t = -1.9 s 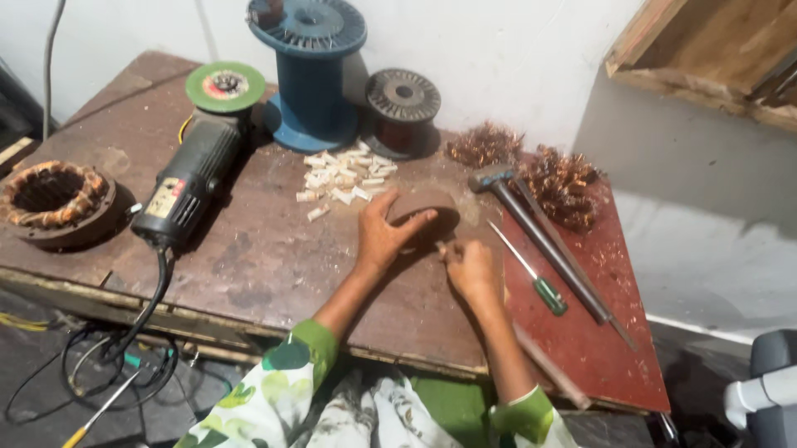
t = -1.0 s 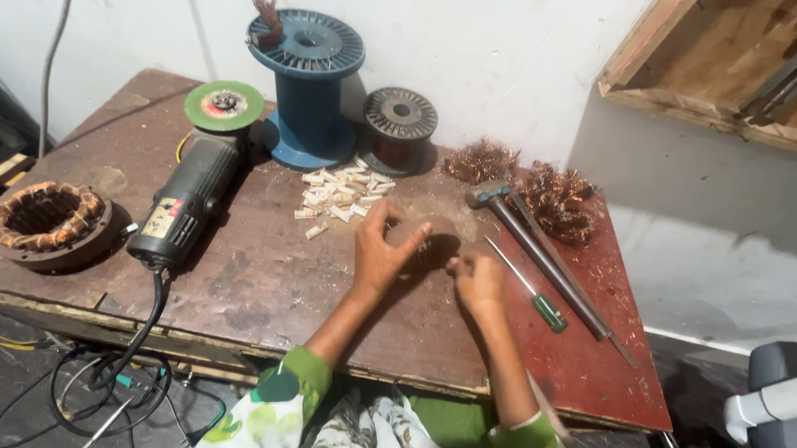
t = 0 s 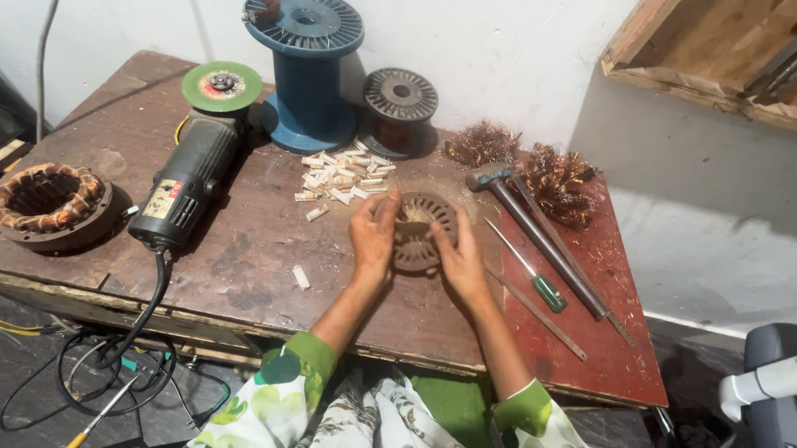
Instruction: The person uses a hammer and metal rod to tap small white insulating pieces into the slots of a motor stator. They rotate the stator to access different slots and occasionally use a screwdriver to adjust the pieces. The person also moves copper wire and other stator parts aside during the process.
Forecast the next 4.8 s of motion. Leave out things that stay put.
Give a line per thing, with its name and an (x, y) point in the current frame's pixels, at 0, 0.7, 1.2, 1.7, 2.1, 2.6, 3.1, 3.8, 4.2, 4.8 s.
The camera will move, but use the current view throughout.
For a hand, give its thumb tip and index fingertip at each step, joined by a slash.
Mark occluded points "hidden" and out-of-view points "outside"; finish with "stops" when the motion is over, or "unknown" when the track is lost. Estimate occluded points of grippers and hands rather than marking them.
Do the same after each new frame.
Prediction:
bare slotted stator core: (418, 231) (638, 247) (586, 247) (592, 245) stops
rusty hacksaw blade: (521, 299) (508, 281) (500, 275) (568, 250) (597, 253) (600, 263) stops
copper-wound stator: (54, 205) (54, 205) (54, 205) (54, 205) (54, 205) (54, 205) (72, 196) (218, 158) (430, 221) (434, 224)
left hand: (394, 197)/(399, 201) (483, 269)/(490, 262) (487, 273)/(488, 272) (526, 282)/(555, 225) (470, 278)/(492, 214) (260, 192)/(223, 133) (127, 218)/(88, 206) (260, 214)/(230, 191) (435, 266)/(435, 238) (461, 204)/(452, 158)
right hand: (436, 223)/(445, 197) (685, 243)/(661, 251) (604, 244)/(626, 256) (593, 284)/(594, 265) (597, 264)/(608, 265) (528, 252)/(541, 232) (438, 263)/(444, 249) (435, 268)/(437, 257) (464, 254)/(467, 247) (470, 232)/(471, 233)

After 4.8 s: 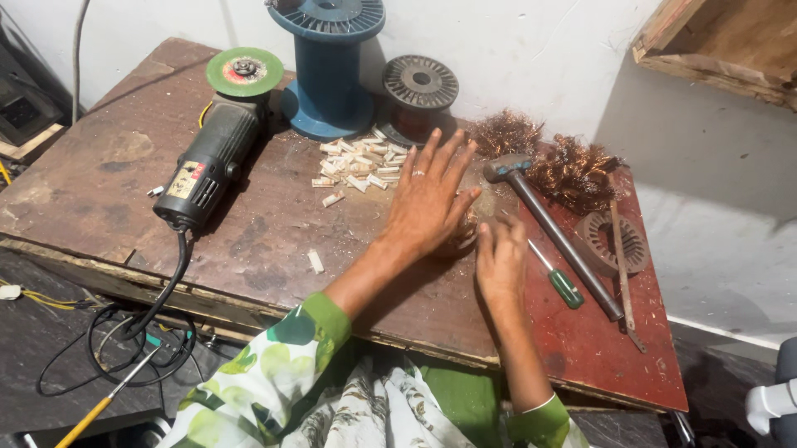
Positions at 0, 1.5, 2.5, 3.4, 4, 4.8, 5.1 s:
copper-wound stator: (448, 214) (445, 220) (440, 215) (438, 203) (439, 194) (442, 203) (457, 212)
angle grinder with green disc: (215, 146) (215, 146) (215, 146) (215, 146) (222, 131) (252, 196) (286, 214)
left hand: (476, 192)/(468, 145) (464, 199)/(456, 178) (450, 239)/(448, 228) (442, 226)/(439, 204) (259, 156)/(206, 122) (266, 225)/(233, 186) (302, 241)/(276, 199)
right hand: (485, 223)/(486, 224) (513, 234)/(526, 210) (563, 229)/(576, 220) (547, 170)/(562, 135) (391, 190)/(402, 148) (406, 224)/(455, 160) (423, 229)/(491, 174)

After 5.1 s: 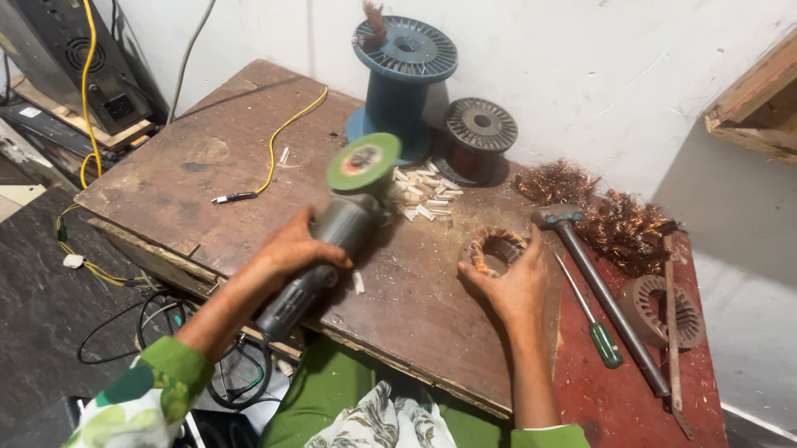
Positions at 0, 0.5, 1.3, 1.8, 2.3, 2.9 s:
copper-wound stator: (498, 258) (527, 275) (523, 275) (532, 285) stops
angle grinder with green disc: (334, 236) (424, 251) (427, 249) (416, 255) stops
left hand: (344, 263)/(325, 219) (427, 285)/(418, 225) (425, 283)/(413, 226) (496, 311)/(506, 253) (518, 294)/(527, 262) (527, 288)/(531, 278)
right hand: (462, 269)/(538, 225) (492, 287)/(575, 248) (486, 289)/(559, 251) (566, 316)/(598, 297) (613, 324)/(614, 319) (586, 332)/(589, 317)

